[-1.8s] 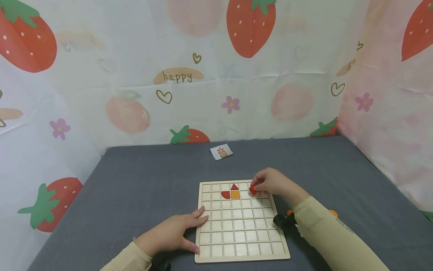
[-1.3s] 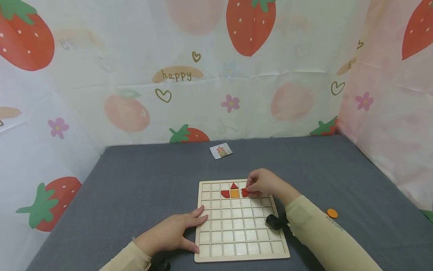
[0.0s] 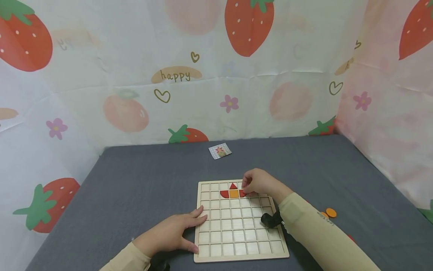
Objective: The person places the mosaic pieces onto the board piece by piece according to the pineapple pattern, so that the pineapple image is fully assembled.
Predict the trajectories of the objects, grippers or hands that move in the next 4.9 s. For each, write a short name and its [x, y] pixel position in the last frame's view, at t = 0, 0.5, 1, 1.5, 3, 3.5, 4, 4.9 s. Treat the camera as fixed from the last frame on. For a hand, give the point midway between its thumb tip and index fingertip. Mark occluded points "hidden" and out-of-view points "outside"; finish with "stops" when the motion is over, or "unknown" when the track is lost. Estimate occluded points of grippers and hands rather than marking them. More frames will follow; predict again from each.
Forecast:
red quarter-circle mosaic piece: hidden hidden hidden [308, 206] [308, 206] [308, 204] [307, 199] [276, 193]
right hand: [239, 186] [243, 183] [258, 179] [277, 182] [300, 202] [301, 200] [299, 195] [270, 190]

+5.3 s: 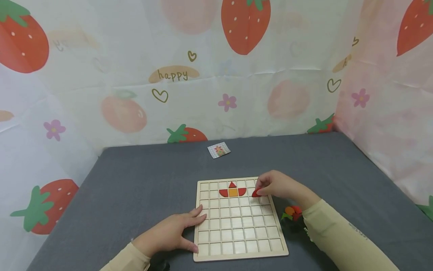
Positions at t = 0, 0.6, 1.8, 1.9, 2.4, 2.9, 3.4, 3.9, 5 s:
red quarter-circle mosaic piece: [256, 193] [235, 199] [225, 203] stops
right hand: [252, 190] [233, 192] [223, 195] [223, 195] [224, 197] [225, 193] [237, 186] [258, 186] [281, 206]

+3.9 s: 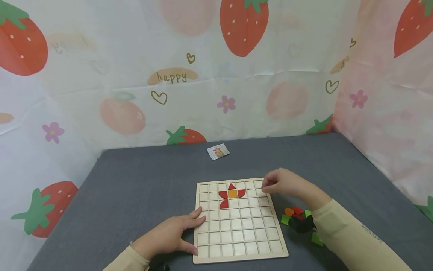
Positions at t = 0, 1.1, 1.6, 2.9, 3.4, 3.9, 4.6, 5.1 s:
orange round mosaic piece: [289, 212] [289, 211] [290, 207] [248, 197] [235, 201] [234, 203] stops
right hand: [257, 187] [280, 207] [283, 206] [243, 191] [232, 194] [231, 195] stops

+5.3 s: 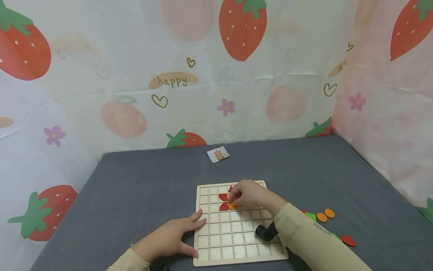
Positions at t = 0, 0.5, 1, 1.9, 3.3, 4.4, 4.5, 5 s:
red quarter-circle mosaic piece: hidden hidden hidden [301, 215] [301, 216] [283, 202] [278, 202] [261, 202]
right hand: [229, 199] [231, 199] [239, 193] [277, 196] [295, 210] [274, 197] [270, 195] [255, 196]

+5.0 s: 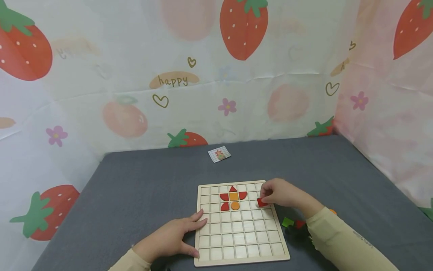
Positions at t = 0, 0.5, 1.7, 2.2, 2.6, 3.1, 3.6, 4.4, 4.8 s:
red quarter-circle mosaic piece: [262, 202] [249, 202] [245, 205] stops
right hand: [257, 196] [245, 195] [243, 199] [240, 198] [242, 197] [262, 191] [276, 208] [280, 218] [281, 216]

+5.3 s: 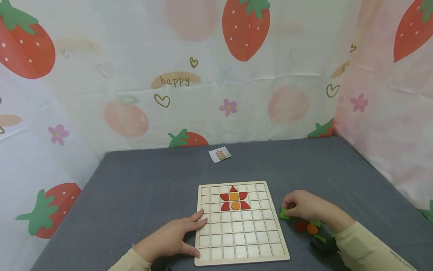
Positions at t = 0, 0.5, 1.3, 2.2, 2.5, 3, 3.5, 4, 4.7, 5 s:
green square mosaic piece: [285, 214] [268, 201] [242, 204] [236, 215] stops
right hand: [277, 209] [263, 196] [239, 200] [232, 207] [233, 207] [235, 207] [239, 199] [254, 197] [285, 201] [297, 204]

